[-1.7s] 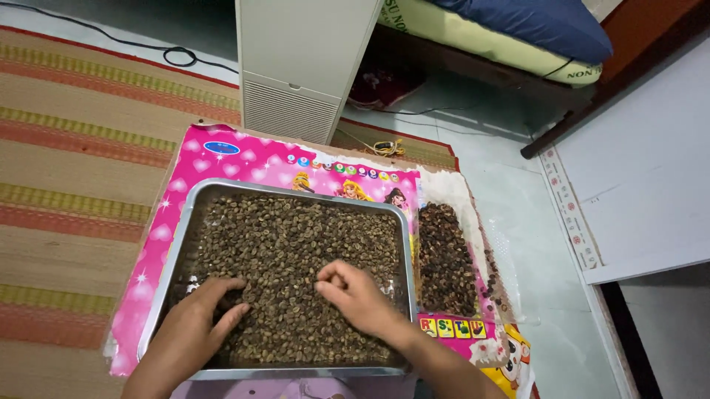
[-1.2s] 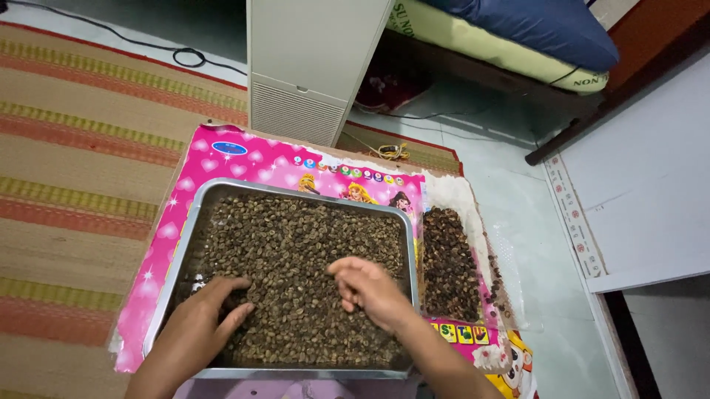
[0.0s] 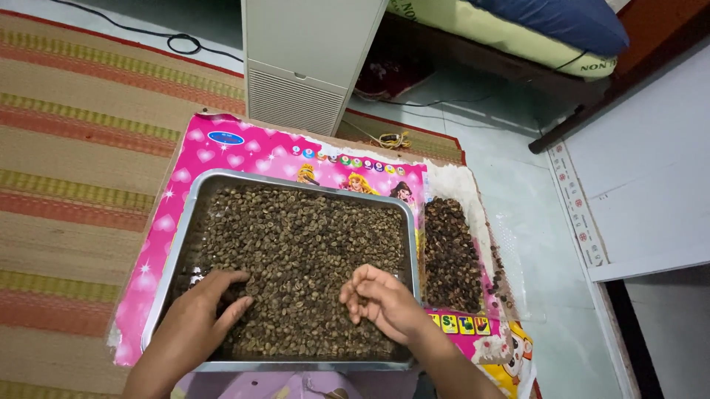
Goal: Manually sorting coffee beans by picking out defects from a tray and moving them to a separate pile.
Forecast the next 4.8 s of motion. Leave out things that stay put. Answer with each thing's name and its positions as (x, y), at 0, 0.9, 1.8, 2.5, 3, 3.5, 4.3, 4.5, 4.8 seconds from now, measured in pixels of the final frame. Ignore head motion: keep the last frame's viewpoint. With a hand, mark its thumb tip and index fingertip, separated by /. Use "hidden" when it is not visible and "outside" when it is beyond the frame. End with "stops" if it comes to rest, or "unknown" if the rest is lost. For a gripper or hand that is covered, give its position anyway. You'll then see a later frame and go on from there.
right hand: (357, 288)/(351, 286) (333, 313)/(328, 305) (351, 300)/(349, 305) (403, 280)/(403, 256) (329, 252)/(317, 244) (413, 268)/(395, 261) (357, 273)/(340, 235) (327, 296)/(290, 266) (389, 231)/(376, 211)

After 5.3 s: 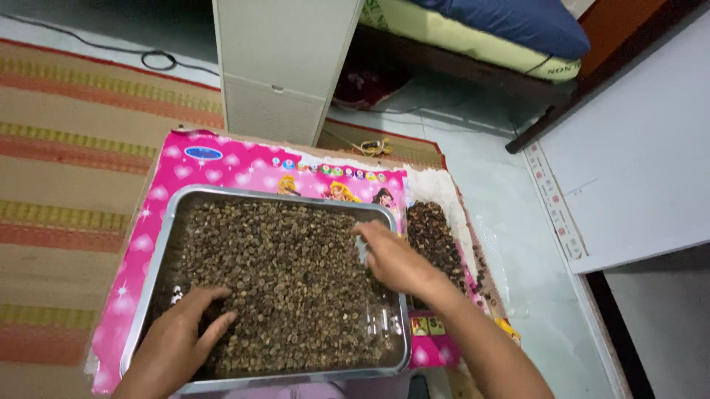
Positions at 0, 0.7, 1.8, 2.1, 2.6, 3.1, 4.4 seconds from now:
right hand: (371, 256)/(354, 234) (322, 326)/(316, 270) (331, 317)/(319, 290) (306, 298)/(297, 285) (335, 278)/(331, 272) (326, 263)/(318, 259) (323, 257)/(314, 246)

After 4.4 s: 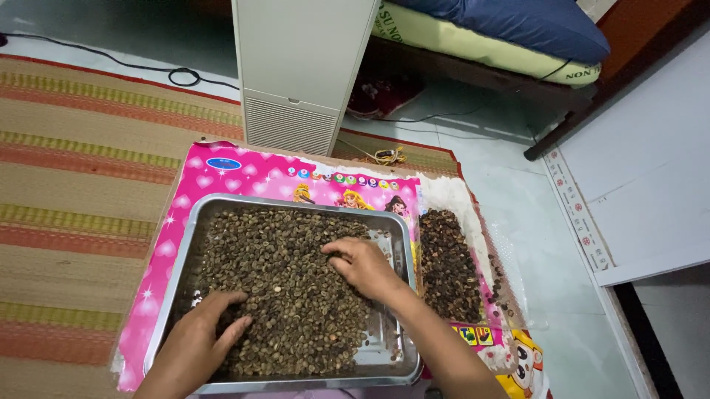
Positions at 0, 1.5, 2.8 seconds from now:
right hand: (334, 260)/(325, 250) (353, 288)/(348, 286) (396, 252)/(392, 250)

